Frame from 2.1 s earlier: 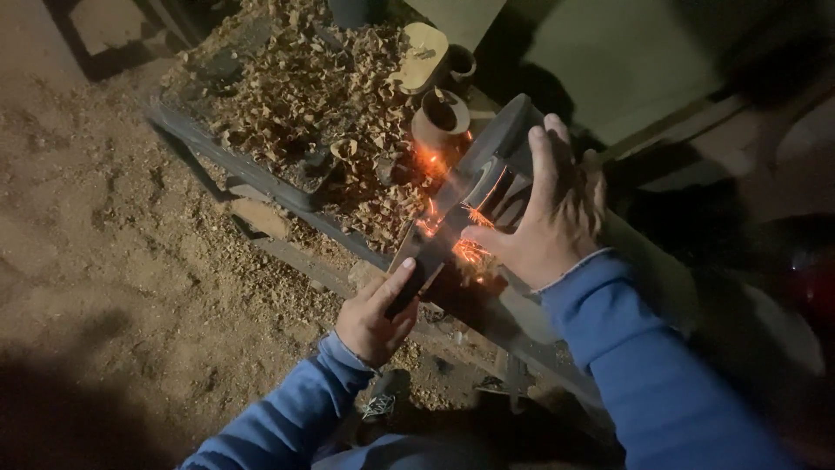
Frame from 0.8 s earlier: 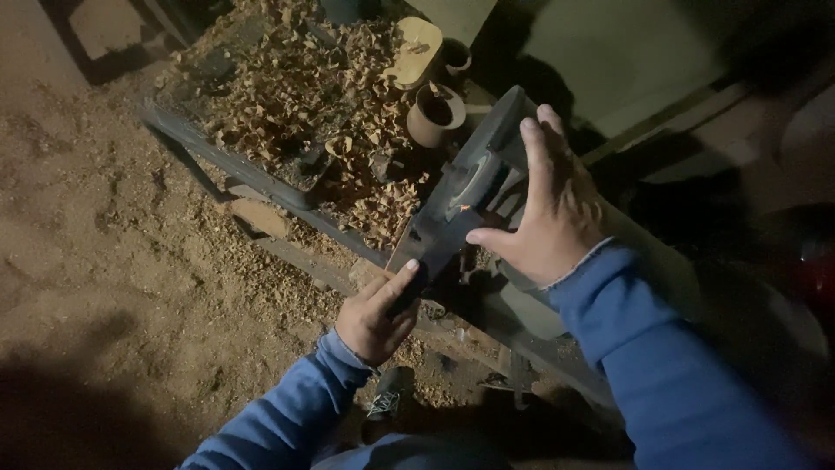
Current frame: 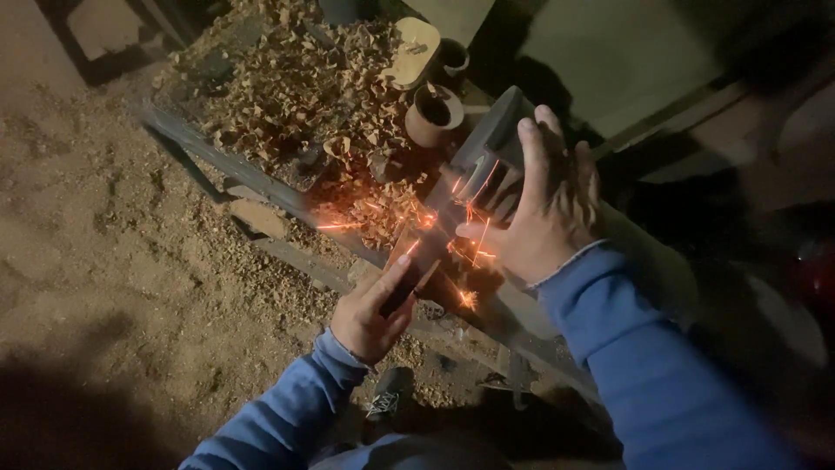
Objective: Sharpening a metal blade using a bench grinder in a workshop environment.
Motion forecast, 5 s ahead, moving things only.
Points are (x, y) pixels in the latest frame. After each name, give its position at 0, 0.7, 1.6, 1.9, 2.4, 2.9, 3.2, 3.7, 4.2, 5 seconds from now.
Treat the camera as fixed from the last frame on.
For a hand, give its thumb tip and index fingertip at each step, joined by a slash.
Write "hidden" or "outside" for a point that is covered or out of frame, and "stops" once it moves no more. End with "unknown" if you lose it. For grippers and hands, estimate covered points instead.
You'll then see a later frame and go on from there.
flat dark metal blade: (423, 257) (422, 256) (428, 259) (430, 260) (428, 260) (423, 256) (422, 254) (385, 287) (366, 425) (312, 438)
left hand: (408, 303)/(403, 259) (407, 303)/(401, 259) (408, 307)/(405, 262) (405, 303)/(405, 261) (403, 305)/(406, 262) (406, 305)/(402, 258) (403, 301)/(399, 257) (390, 356)/(378, 288) outside outside
right hand: (461, 232)/(528, 124) (456, 231)/(530, 124) (470, 231)/(528, 123) (466, 241)/(527, 123) (468, 240)/(527, 122) (457, 235)/(529, 123) (455, 230)/(530, 124) (482, 221)/(529, 125) (502, 213)/(525, 122) (499, 210)/(530, 124)

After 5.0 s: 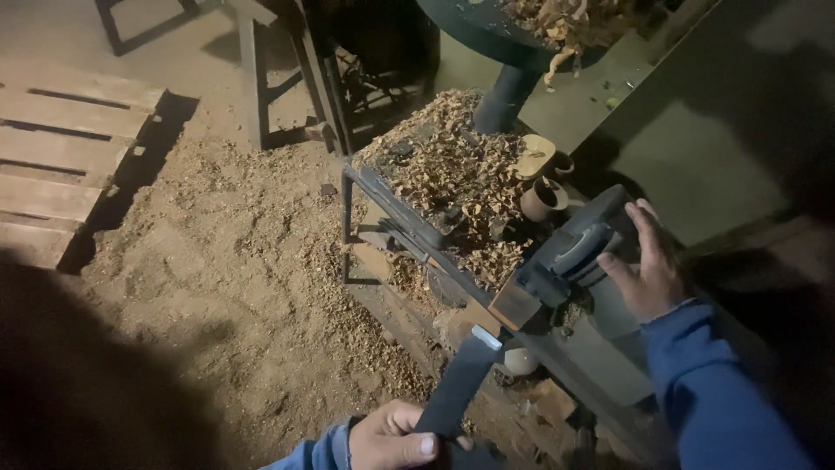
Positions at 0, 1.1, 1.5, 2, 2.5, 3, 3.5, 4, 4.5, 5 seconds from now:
flat dark metal blade: (459, 385) (435, 359) (447, 352) (523, 319) (547, 280) (549, 278) (549, 276) (548, 279) stops
left hand: (435, 443)/(465, 435) (431, 379)/(457, 406) (437, 375)/(437, 401) (508, 347)/(519, 305) (527, 314)/(536, 274) (531, 311)/(542, 275) (535, 307)/(543, 271) (537, 312)/(543, 276) (538, 314)/(547, 280) (538, 319)/(546, 285)
right hand: (607, 258)/(632, 207) (617, 256)/(631, 207) (617, 257)/(634, 207) (607, 265)/(631, 205) (608, 251)/(630, 201) (563, 278)/(629, 199) (562, 276)/(629, 199) (561, 276)/(627, 200) (573, 279)/(626, 201) (570, 280)/(630, 202)

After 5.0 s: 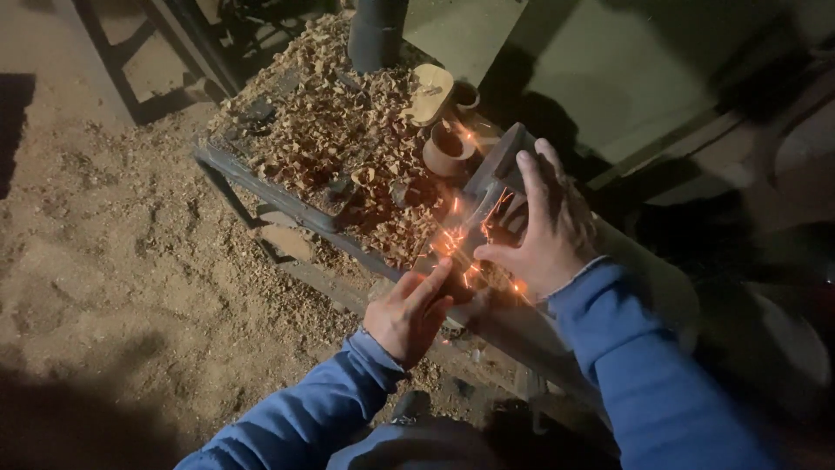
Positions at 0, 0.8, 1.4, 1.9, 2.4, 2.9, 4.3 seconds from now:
right hand: (476, 255)/(524, 154) (475, 257)/(522, 152) (460, 251)/(524, 150) (457, 254)/(525, 153) (462, 252)/(525, 153) (460, 257)/(526, 152) (472, 258)/(524, 154)

